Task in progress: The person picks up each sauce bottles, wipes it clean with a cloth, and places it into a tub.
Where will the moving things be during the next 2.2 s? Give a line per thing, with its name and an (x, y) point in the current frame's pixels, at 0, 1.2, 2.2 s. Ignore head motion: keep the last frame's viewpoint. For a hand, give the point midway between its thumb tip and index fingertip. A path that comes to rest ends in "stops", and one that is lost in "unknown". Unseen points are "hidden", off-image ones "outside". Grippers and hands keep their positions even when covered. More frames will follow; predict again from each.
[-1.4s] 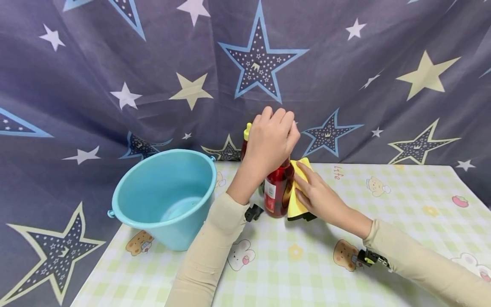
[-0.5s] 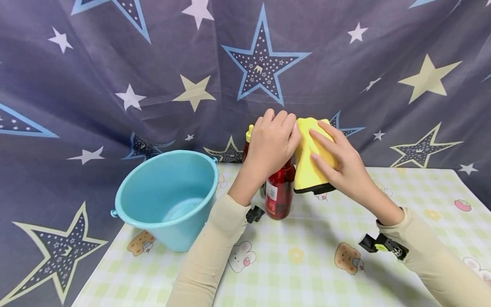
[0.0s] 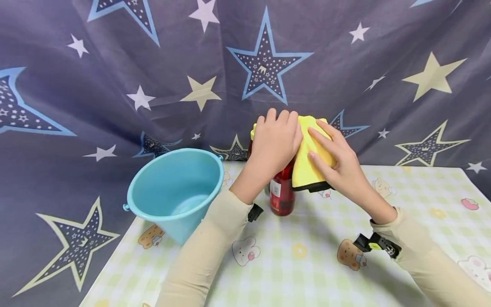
tall red glass bottle with a gold cap: (282, 184) (284, 182) (208, 101)
yellow cloth with black trim: (311, 155) (328, 160) (332, 155)
left hand: (288, 123) (287, 128) (178, 3)
right hand: (304, 143) (321, 147) (327, 142)

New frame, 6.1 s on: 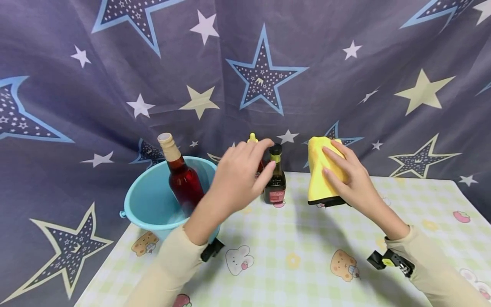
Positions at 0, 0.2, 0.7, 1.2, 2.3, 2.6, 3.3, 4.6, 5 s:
yellow cloth with black trim: (325, 171) (327, 172) (331, 175) (330, 179) (325, 173) (322, 163) (317, 167) (304, 170) (300, 176)
small dark sauce bottle with a black cap: (275, 179) (275, 179) (275, 179) (275, 180) (275, 181) (276, 183) (281, 192) stops
left hand: (267, 153) (273, 150) (277, 142) (278, 144) (279, 145) (282, 146) (286, 157) stops
right hand: (317, 160) (319, 161) (322, 165) (321, 168) (318, 162) (317, 154) (310, 156) (297, 160) (291, 168)

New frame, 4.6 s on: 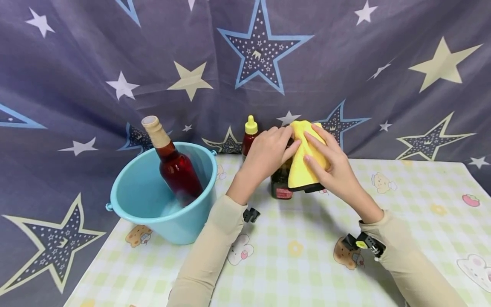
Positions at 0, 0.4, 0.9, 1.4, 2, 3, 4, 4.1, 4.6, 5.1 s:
yellow cloth with black trim: (306, 157) (301, 164) (299, 168) (300, 171) (301, 172) (301, 178) (299, 190) stops
right hand: (299, 146) (292, 155) (287, 159) (288, 161) (289, 164) (291, 167) (289, 179) stops

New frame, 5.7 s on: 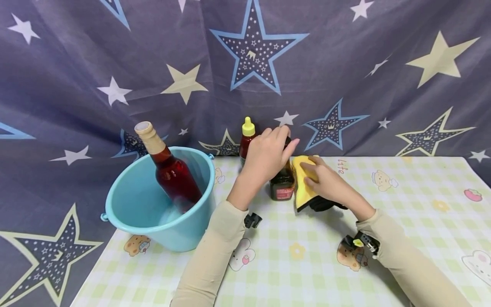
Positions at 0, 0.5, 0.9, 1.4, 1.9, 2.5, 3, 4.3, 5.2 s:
yellow cloth with black trim: (306, 183) (299, 161) (299, 161) (299, 162) (298, 162) (298, 162) (298, 162) (298, 171) (300, 177)
right hand: (296, 170) (293, 153) (291, 154) (287, 159) (287, 160) (286, 160) (286, 160) (284, 169) (287, 173)

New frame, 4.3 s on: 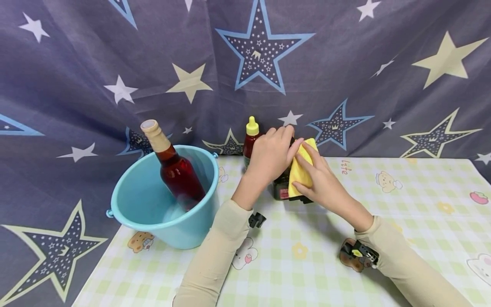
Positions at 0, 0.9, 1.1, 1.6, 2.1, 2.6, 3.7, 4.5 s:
yellow cloth with black trim: (302, 171) (304, 177) (304, 177) (303, 177) (304, 178) (304, 182) (303, 190) (302, 189)
right hand: (288, 168) (290, 173) (290, 173) (290, 173) (290, 173) (291, 179) (290, 185) (290, 185)

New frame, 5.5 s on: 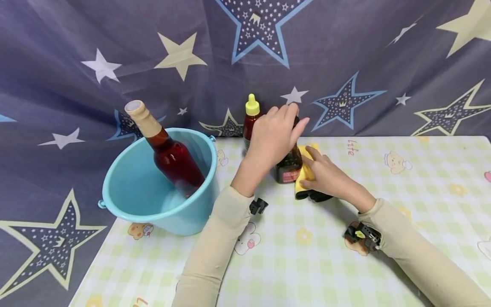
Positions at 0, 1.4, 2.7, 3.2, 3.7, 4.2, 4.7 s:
yellow cloth with black trim: (306, 172) (306, 173) (307, 173) (311, 171) (325, 145) (323, 132) (314, 141)
right hand: (294, 169) (294, 169) (294, 169) (297, 167) (313, 140) (314, 130) (302, 137)

